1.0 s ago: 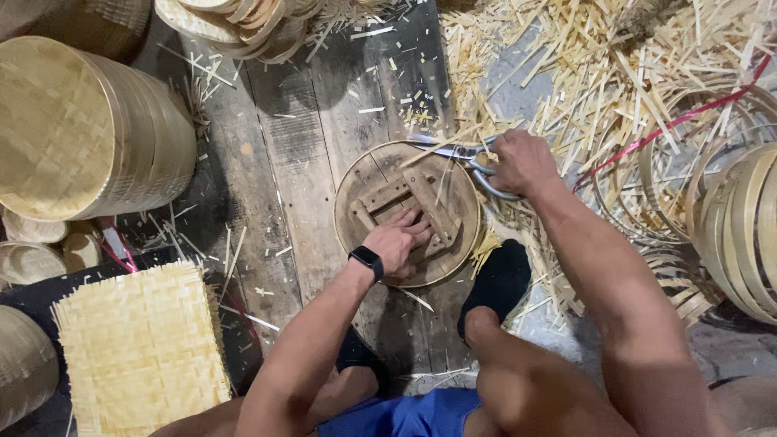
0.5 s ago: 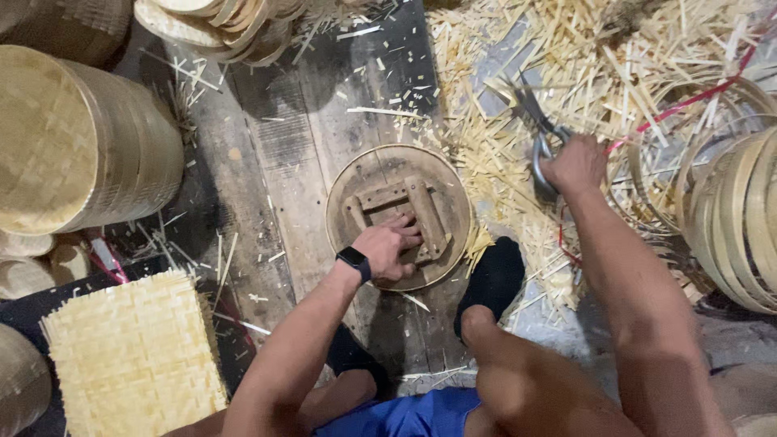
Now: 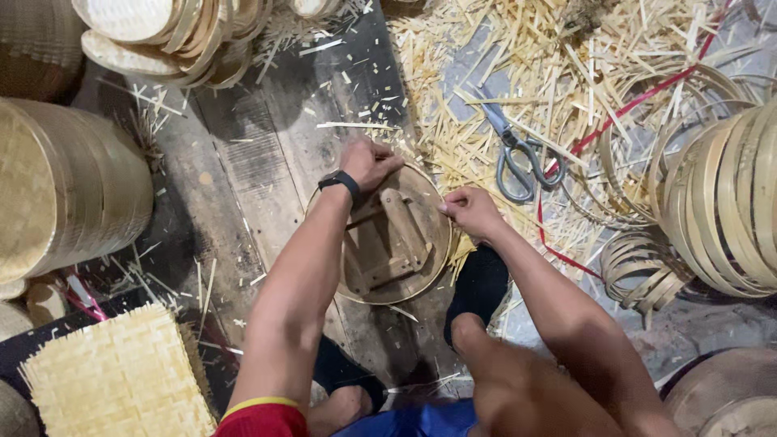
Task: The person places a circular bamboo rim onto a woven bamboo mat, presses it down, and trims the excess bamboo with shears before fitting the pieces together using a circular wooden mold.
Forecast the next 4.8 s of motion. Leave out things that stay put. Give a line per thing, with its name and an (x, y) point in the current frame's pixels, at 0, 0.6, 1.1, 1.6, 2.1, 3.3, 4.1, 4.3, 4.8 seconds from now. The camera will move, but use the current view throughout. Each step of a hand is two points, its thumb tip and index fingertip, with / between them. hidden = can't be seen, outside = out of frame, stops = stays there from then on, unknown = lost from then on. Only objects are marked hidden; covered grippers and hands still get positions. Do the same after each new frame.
large metal shears: (512, 146) (512, 146) (512, 146) (512, 146) (512, 146) (512, 146) (512, 146) (509, 155) (485, 203)
round wooden mold: (382, 233) (380, 229) (373, 236) (370, 239) (370, 211) (455, 280) (387, 194) stops
round woven bamboo tray with rim: (380, 231) (379, 229) (378, 231) (377, 228) (378, 198) (315, 188) (351, 232) (370, 239) (367, 241)
left hand: (397, 158)/(390, 154) (343, 172)/(336, 176) (312, 206)/(307, 207) (316, 257)/(318, 260) (369, 272)/(366, 274) (227, 208)/(238, 200) (249, 201)/(262, 211) (279, 195)/(291, 208) (287, 181)/(293, 208)
right hand: (441, 207)/(447, 206) (443, 227)/(449, 227) (443, 234)/(448, 236) (443, 231)/(447, 230) (445, 226)/(451, 227) (536, 235)/(500, 199) (511, 196)/(526, 184) (529, 191)/(548, 167) (498, 212)/(517, 193)

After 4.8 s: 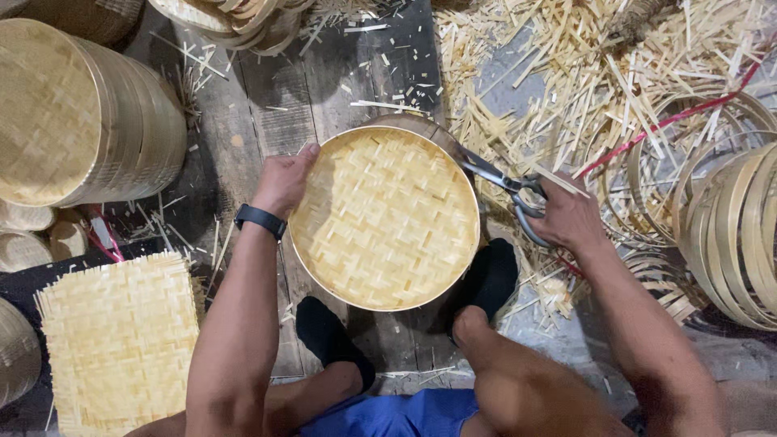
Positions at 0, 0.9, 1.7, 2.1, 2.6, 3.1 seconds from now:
large metal shears: (510, 186) (532, 164) (518, 171) stops
round woven bamboo tray with rim: (384, 218) (384, 192) (395, 183) (244, 118) outside (10, 123)
left hand: (315, 148)/(317, 177) (311, 132)/(311, 148) (423, 277)/(430, 249) (266, 218)/(269, 212) (90, 185)/(79, 160) (103, 183)/(88, 157)
right hand: (517, 207)/(537, 190) (526, 195)/(548, 189) (466, 253)/(471, 247) (465, 245)/(473, 249) (468, 239)/(474, 244) (469, 234)/(475, 239)

